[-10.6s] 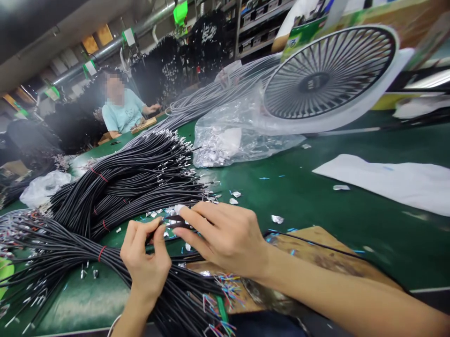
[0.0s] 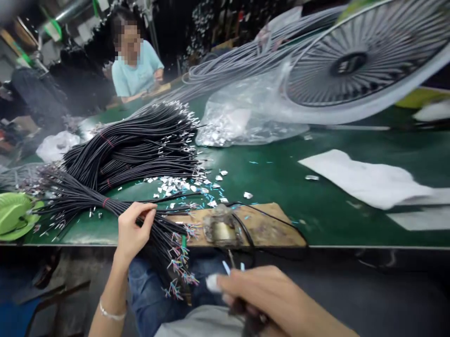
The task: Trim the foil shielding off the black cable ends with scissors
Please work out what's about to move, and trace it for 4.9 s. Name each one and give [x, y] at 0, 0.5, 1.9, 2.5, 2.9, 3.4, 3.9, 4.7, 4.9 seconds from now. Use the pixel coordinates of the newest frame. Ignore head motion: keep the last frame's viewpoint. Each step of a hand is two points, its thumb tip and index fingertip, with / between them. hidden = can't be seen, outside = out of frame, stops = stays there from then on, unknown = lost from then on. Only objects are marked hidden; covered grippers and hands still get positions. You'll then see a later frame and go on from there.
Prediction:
small dark scissors: [247, 316] [208, 181] [187, 195] [187, 182] [187, 183] [187, 183] [188, 183] [187, 183] [187, 177]
single black cable: [151, 203] [168, 181] [158, 187] [147, 188] [148, 190] [148, 190] [151, 191] [157, 183] [160, 187]
left hand: [152, 211]/[156, 209] [176, 183]/[178, 185] [167, 187]/[162, 194] [156, 183]/[155, 188] [156, 185]/[155, 190] [158, 186]/[155, 191] [161, 187]/[160, 193] [159, 177]/[159, 199] [166, 181]/[167, 201]
right hand: [239, 285]/[207, 281] [200, 181]/[193, 183] [178, 181]/[174, 189] [172, 176]/[166, 183] [172, 175]/[165, 184] [172, 176]/[164, 184] [172, 175]/[172, 192] [172, 174]/[171, 186] [169, 176]/[175, 183]

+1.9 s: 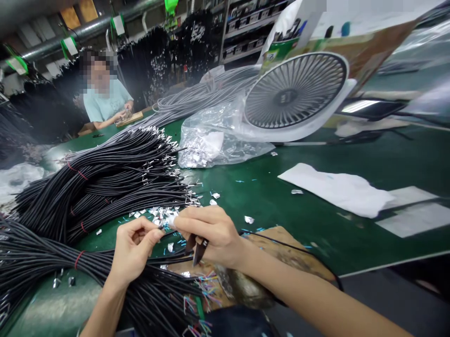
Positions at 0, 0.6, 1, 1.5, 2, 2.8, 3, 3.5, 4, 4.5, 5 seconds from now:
small dark scissors: [196, 246] [190, 224] [192, 226] [191, 226] [192, 226] [191, 225] [189, 217] [188, 213] [188, 207] [182, 201] [182, 212]
single black cable: [151, 232] [138, 238] [138, 239] [138, 239] [142, 241] [150, 228] [154, 233] [148, 235] [148, 237] [149, 231] [152, 231]
left hand: [163, 231]/[157, 241] [149, 229]/[149, 236] [149, 230]/[147, 238] [151, 230]/[148, 239] [154, 231]/[155, 242] [153, 221]/[155, 251] [162, 225]/[166, 251] [165, 229]/[169, 241] [165, 235]/[167, 242] [161, 224]/[166, 236] [165, 222]/[164, 239]
right hand: [179, 225]/[175, 236] [169, 218]/[162, 228] [170, 217]/[161, 229] [170, 219]/[161, 230] [169, 217]/[172, 240] [169, 215]/[169, 230] [166, 218]/[173, 225] [167, 216]/[177, 223] [165, 226]/[176, 228] [166, 214]/[174, 221] [169, 217]/[174, 223]

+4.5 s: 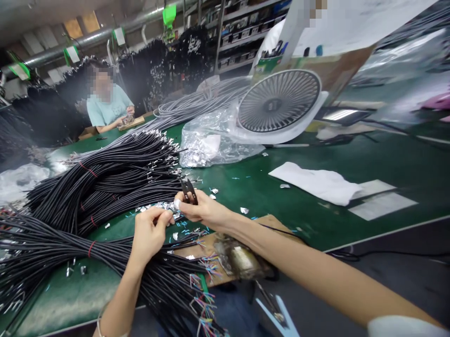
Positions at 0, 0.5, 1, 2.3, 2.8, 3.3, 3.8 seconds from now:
small dark scissors: [188, 192] [189, 201] [193, 197] [199, 195] [199, 198] [219, 182] [202, 202]
left hand: [170, 213]/[174, 224] [173, 210]/[172, 227] [173, 213]/[172, 232] [167, 211]/[173, 225] [167, 214]/[174, 224] [162, 210]/[166, 224] [166, 214]/[166, 219]
right hand: [175, 203]/[182, 210] [177, 206]/[182, 211] [175, 202]/[186, 207] [183, 197]/[189, 206] [179, 203]/[185, 207] [202, 185]/[196, 189] [185, 198]/[183, 205]

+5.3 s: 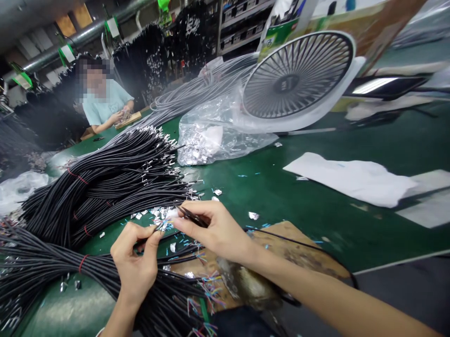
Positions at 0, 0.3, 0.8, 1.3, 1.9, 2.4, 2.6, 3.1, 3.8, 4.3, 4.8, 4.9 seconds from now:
small dark scissors: [193, 217] [193, 217] [197, 223] [195, 224] [195, 223] [191, 232] [198, 220] [195, 222] [209, 187] [207, 183] [187, 221] [190, 227]
single black cable: [143, 242] [142, 242] [143, 241] [143, 244] [144, 245] [145, 245] [145, 245] [147, 244] [168, 236] [174, 263] hidden hidden
left hand: [155, 232]/[155, 238] [155, 233]/[156, 238] [157, 231]/[156, 240] [159, 231]/[160, 243] [161, 234]/[161, 242] [160, 232]/[162, 241] [161, 232]/[162, 241] [163, 231]/[164, 241] [178, 237]/[175, 240] [189, 263]/[186, 265] [170, 292]/[170, 271] [151, 294]/[154, 280]
right hand: [174, 218]/[188, 233] [174, 221]/[192, 235] [178, 225]/[174, 232] [177, 222]/[175, 230] [176, 221]/[176, 230] [179, 229]/[172, 235] [178, 218]/[177, 229] [176, 220]/[175, 231] [191, 186]/[185, 202] [189, 181]/[183, 196] [180, 225]/[183, 230] [188, 235]/[182, 232]

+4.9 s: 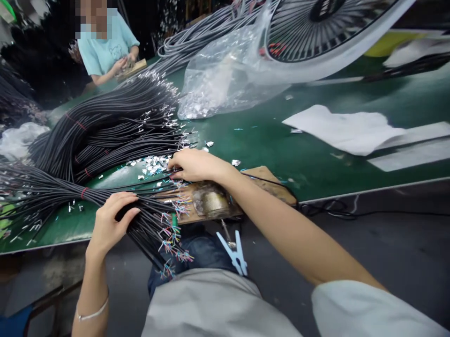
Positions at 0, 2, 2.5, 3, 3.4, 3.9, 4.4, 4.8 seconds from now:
small dark scissors: [176, 168] hidden [167, 202] [164, 180] hidden hidden hidden hidden
black cable bundle with colored wire ends: [84, 194] hidden outside [31, 164] stops
pile of foil scraps: [154, 166] [154, 166] [154, 166] [154, 166] [154, 166] [159, 164] [194, 149] [190, 157]
right hand: [173, 175]/[168, 173] [171, 208]/[162, 216] [160, 212]/[155, 219] [166, 183]/[158, 189] [168, 147]/[161, 138] [162, 134]/[165, 128] [162, 134]/[163, 127] [163, 136]/[164, 130]

